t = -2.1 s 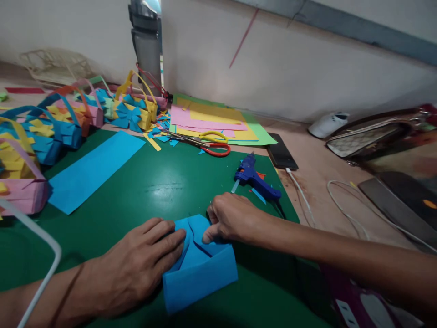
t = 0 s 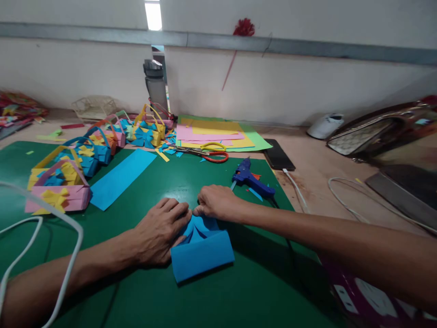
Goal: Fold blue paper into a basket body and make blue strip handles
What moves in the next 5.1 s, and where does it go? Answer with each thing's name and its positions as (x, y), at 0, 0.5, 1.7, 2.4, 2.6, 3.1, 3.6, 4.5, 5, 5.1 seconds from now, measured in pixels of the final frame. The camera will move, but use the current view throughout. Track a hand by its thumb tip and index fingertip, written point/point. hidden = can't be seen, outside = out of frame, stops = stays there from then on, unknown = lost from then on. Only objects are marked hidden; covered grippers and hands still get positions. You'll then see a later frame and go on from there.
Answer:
folded blue paper basket body: (201, 248) (199, 243) (188, 223) (189, 222) (192, 222) (192, 224) (190, 226) stops
left hand: (187, 236)/(194, 218) (183, 228)/(191, 208) (172, 219)/(170, 237) (178, 222)/(169, 240) (183, 226)/(173, 246) (182, 234)/(172, 249) (181, 240)/(171, 256) (180, 239)/(177, 251) (183, 242)/(177, 256) (183, 241)/(177, 255)
right hand: (196, 212)/(205, 212) (213, 229)/(211, 229) (214, 243)/(201, 249) (190, 250)/(188, 242) (196, 248)/(194, 255) (190, 254)/(198, 257) (185, 259)/(191, 262) (195, 248)/(194, 251) (189, 255)/(197, 268) (192, 254)/(197, 268)

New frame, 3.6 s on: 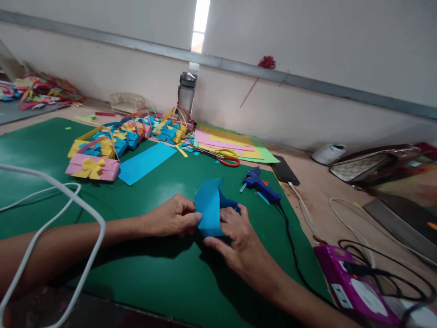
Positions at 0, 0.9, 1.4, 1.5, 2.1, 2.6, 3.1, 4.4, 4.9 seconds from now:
folded blue paper basket body: (210, 209) (211, 204) (212, 205) (212, 204) (216, 209) (214, 210) (216, 212) (218, 210) (221, 210)
left hand: (202, 217)/(191, 231) (204, 214)/(199, 226) (208, 216)/(199, 229) (207, 216)/(199, 229) (203, 222)/(196, 233) (203, 223)/(190, 234) (202, 223)/(191, 233) (193, 227)/(193, 233) (200, 228)/(208, 226)
right hand: (203, 236)/(208, 239) (215, 226)/(214, 228) (212, 228)/(217, 240) (214, 227)/(218, 240) (207, 236)/(213, 245) (207, 237)/(206, 243) (208, 237)/(211, 245) (212, 228)/(217, 240) (214, 227)/(216, 241)

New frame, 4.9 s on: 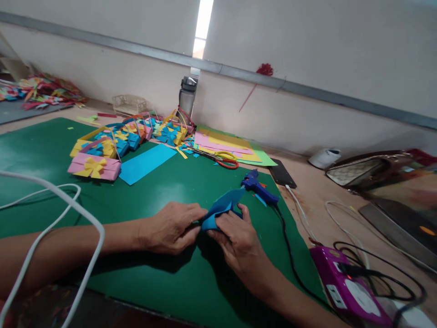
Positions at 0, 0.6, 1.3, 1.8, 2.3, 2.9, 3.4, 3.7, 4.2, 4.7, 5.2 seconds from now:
folded blue paper basket body: (219, 210) (220, 212) (222, 213) (219, 215) (222, 217) (217, 226) (216, 227) (216, 227) (217, 227) (218, 227) (219, 231)
left hand: (199, 228)/(206, 226) (201, 220)/(200, 229) (201, 222)/(212, 221) (207, 225)/(215, 216) (208, 224)/(214, 220) (210, 225)/(216, 210) (201, 207)/(208, 205) (197, 218)/(213, 211) (204, 230)/(215, 212) (212, 231)/(213, 221) (209, 238)/(214, 222)
right hand: (212, 227)/(214, 240) (210, 228)/(212, 243) (211, 229)/(210, 237) (223, 231)/(205, 227) (232, 229)/(214, 221) (233, 222)/(222, 230) (236, 229)/(223, 231) (238, 229)/(224, 228) (235, 232)/(222, 231) (232, 237)/(221, 229) (236, 229)/(225, 232)

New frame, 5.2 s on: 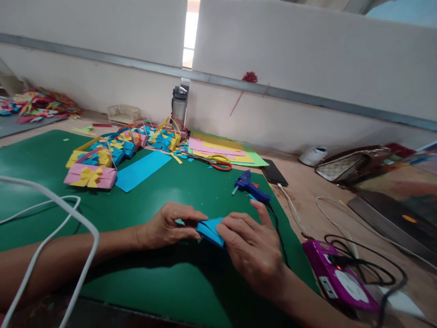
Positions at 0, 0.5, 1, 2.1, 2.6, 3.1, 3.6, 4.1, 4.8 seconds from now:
folded blue paper basket body: (212, 231) (211, 232) (213, 232) (210, 232) (207, 215) (215, 224) (217, 226) stops
left hand: (203, 237)/(207, 222) (204, 238)/(208, 225) (205, 237)/(210, 225) (204, 240)/(215, 225) (200, 218)/(205, 206) (204, 236)/(212, 213) (206, 235)/(217, 214) (207, 238)/(215, 217) (209, 237)/(216, 217)
right hand: (227, 227)/(217, 231) (227, 227)/(216, 229) (229, 226)/(216, 230) (226, 223)/(215, 225) (231, 237)/(228, 231) (216, 236)/(211, 240) (206, 244)/(197, 240) (204, 246)/(195, 245) (202, 248)/(192, 237)

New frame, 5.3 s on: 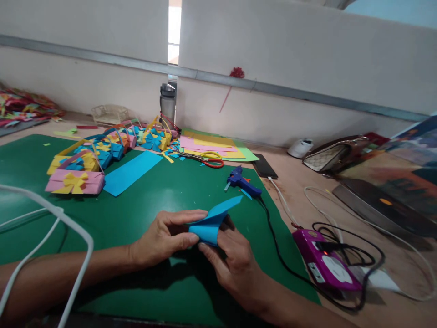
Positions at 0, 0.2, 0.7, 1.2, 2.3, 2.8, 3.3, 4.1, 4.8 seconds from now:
folded blue paper basket body: (210, 223) (211, 223) (210, 225) (210, 226) (206, 239) (205, 240) (202, 246) (206, 232) (207, 233)
left hand: (198, 239)/(208, 216) (198, 239)/(207, 219) (196, 234)/(212, 227) (192, 227)/(200, 229) (193, 234)/(200, 238) (192, 238)/(202, 239) (193, 239)/(201, 243) (196, 237)/(205, 224) (198, 241)/(205, 230)
right hand: (200, 242)/(195, 239) (203, 242)/(201, 246) (204, 241)/(201, 245) (213, 236)/(202, 239) (219, 235)/(210, 245) (217, 235)/(211, 245) (217, 236)/(204, 240) (225, 231)/(215, 240) (225, 233)/(213, 239)

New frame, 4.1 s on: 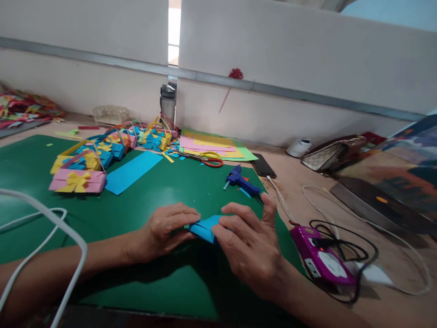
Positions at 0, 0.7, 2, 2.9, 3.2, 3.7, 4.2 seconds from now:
folded blue paper basket body: (206, 228) (206, 229) (196, 201) (194, 205) (194, 204) (194, 202) (194, 201)
left hand: (195, 233)/(204, 220) (197, 236)/(204, 226) (193, 202)/(201, 188) (191, 209)/(199, 200) (192, 208)/(198, 200) (194, 212)/(202, 204) (193, 211)/(204, 207)
right hand: (224, 227)/(214, 235) (223, 228)/(212, 235) (211, 198)/(202, 198) (207, 199)/(201, 204) (211, 198)/(195, 199) (198, 207)/(196, 209) (200, 206)/(199, 212)

